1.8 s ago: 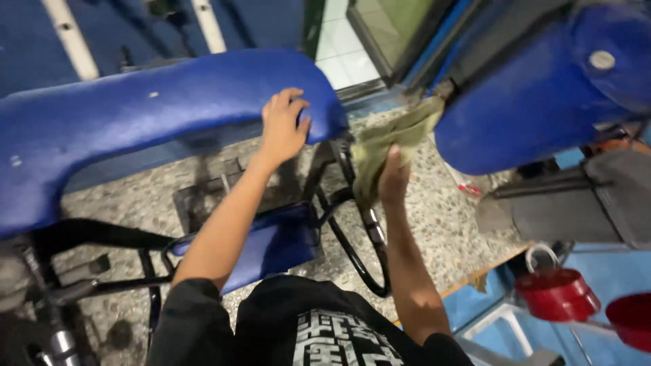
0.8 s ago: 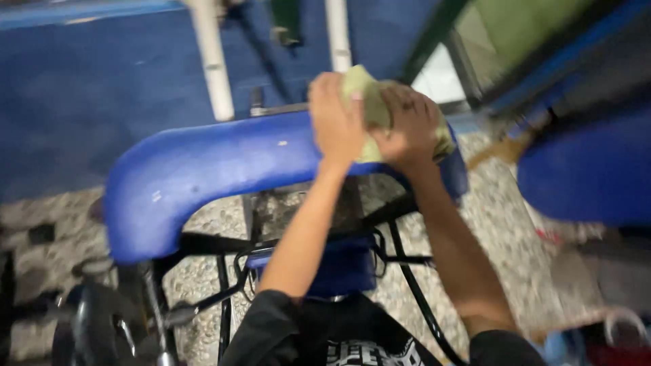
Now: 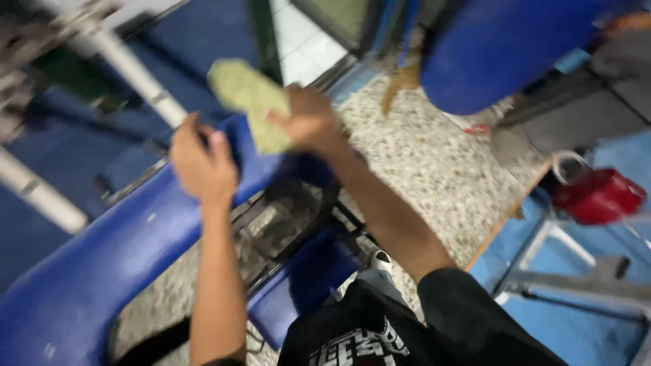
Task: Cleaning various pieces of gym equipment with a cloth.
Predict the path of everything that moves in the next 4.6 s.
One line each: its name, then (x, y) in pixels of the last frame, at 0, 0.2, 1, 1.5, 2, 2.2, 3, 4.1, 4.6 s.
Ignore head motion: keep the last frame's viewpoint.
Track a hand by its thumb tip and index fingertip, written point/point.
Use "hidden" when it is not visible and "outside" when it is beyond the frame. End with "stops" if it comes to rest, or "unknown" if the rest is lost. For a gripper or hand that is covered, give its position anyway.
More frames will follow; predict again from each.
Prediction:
yellow-green cleaning cloth: (252, 102) (300, 147) (361, 221) (365, 213) (381, 231) (375, 225) (380, 263) (418, 304) (423, 291)
left hand: (219, 131)/(200, 116) (214, 139)/(209, 129) (368, 172)/(347, 165) (352, 176)/(341, 163) (347, 168)/(335, 161) (376, 187)/(368, 180) (370, 215)/(359, 205) (408, 251)/(393, 241) (407, 248)/(402, 245)
right hand: (263, 116)/(284, 103) (312, 174)/(322, 135) (376, 225)/(376, 204) (390, 232)/(385, 211) (400, 245)/(398, 233) (364, 224)/(364, 220) (401, 290)/(401, 263) (432, 325)/(436, 303) (431, 297)/(415, 287)

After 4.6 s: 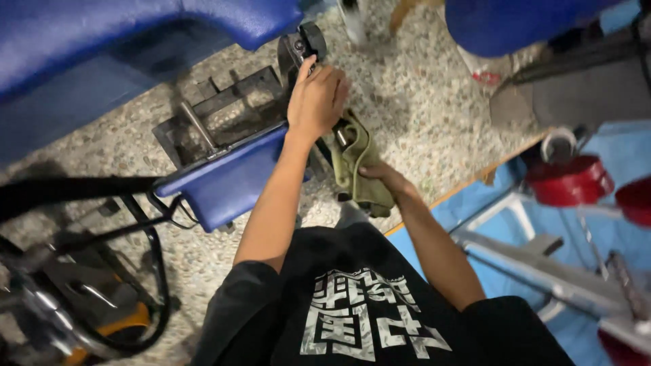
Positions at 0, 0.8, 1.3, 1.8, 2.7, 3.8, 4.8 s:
yellow-green cleaning cloth: (358, 168) (375, 155) (389, 178) (364, 162) (329, 140) (342, 129) (347, 67)
left hand: (346, 80)/(344, 81) (368, 106)/(364, 73) (363, 108)/(361, 93) (363, 130)/(359, 97) (368, 125)/(369, 106) (381, 103)/(380, 74) (326, 44)/(333, 33)
right hand: (362, 173)/(352, 165) (371, 159)/(362, 153) (387, 180)/(370, 184) (345, 161)/(341, 162) (326, 142)/(330, 143) (344, 140)/(353, 133) (344, 100)/(368, 75)

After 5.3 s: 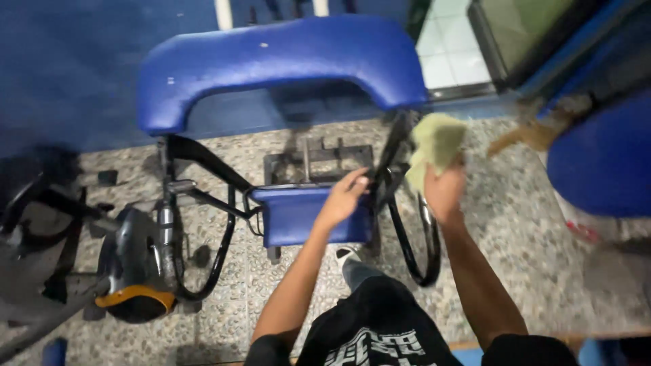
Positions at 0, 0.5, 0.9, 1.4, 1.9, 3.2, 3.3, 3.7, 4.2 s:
yellow-green cleaning cloth: (433, 145) (298, 56) (202, 68) (121, 124) (140, 187) (88, 259) (68, 248) outside outside
left hand: (363, 185)/(366, 174) (136, 231)/(128, 227) (128, 242)/(137, 248) (121, 237)/(134, 245) (105, 245)/(106, 241) (80, 283)/(87, 259) (49, 272)/(63, 257) outside outside
right hand: (423, 162)/(446, 160) (280, 76)/(289, 37) (188, 89)/(180, 47) (124, 147)/(97, 121) (154, 207)/(128, 189) (78, 255)/(91, 259) (67, 236)/(71, 243) outside/(1, 206) outside

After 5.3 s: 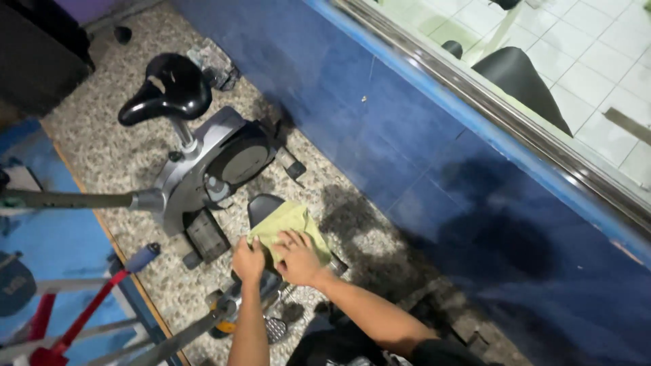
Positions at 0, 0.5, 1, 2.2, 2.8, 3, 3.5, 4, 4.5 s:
yellow-green cleaning cloth: (290, 234) (295, 238) (288, 231) (277, 219) (285, 228) (273, 208) (285, 234) (281, 215) (289, 227)
left hand: (256, 237)/(251, 242) (258, 228)/(257, 237) (253, 232)/(249, 231) (247, 236)/(244, 233) (241, 245)/(239, 252) (238, 244)/(240, 247) (235, 250)/(243, 247) (236, 252)/(246, 252) (247, 249)/(251, 253)
right hand: (279, 264)/(275, 242) (318, 226)/(319, 229) (270, 246)/(264, 221) (265, 209)/(270, 186) (275, 235)/(276, 205) (257, 209)/(265, 182) (271, 254)/(266, 228) (264, 220)/(272, 194) (277, 234)/(279, 203)

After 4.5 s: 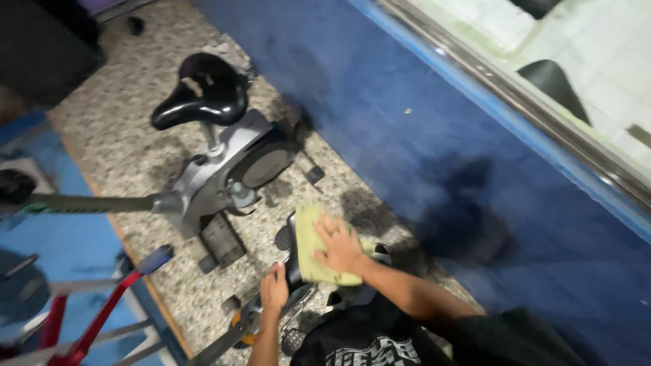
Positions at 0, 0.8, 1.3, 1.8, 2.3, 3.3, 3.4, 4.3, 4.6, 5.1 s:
yellow-green cleaning cloth: (328, 246) (307, 296) (295, 277) (271, 256) (271, 264) (308, 249) (305, 256) outside outside outside
left hand: (280, 265)/(282, 266) (257, 306)/(262, 312) (261, 296)/(255, 297) (259, 294)/(246, 277) (261, 295)/(245, 276) (114, 358)/(114, 341) outside unknown
right hand: (315, 253)/(316, 220) (317, 337)/(284, 303) (284, 308)/(270, 294) (272, 293)/(248, 277) (264, 296)/(244, 272) (295, 265)/(283, 247) (284, 271)/(281, 254) outside outside outside

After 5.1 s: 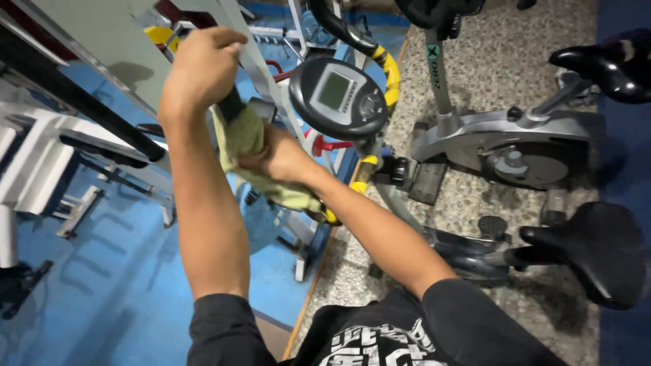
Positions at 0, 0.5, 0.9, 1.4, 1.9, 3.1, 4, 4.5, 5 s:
yellow-green cleaning cloth: (254, 158) (287, 163) (295, 163) (306, 166) (363, 185) (371, 158) (362, 158) (365, 194) (349, 195)
left hand: (232, 51)/(242, 41) (227, 61)/(219, 53) (274, 102)/(273, 95) (286, 112)/(303, 85) (283, 134)/(292, 104) (297, 154)/(292, 135) (288, 147)/(287, 130) (283, 145)/(284, 127) (302, 150)/(301, 134)
right hand: (242, 163)/(246, 135) (282, 187)/(288, 148) (281, 175)/(300, 150) (287, 166)/(305, 132) (357, 219)/(351, 200) (374, 158)/(386, 145) (371, 136)/(371, 134) (356, 219)/(356, 192) (330, 200)/(353, 200)

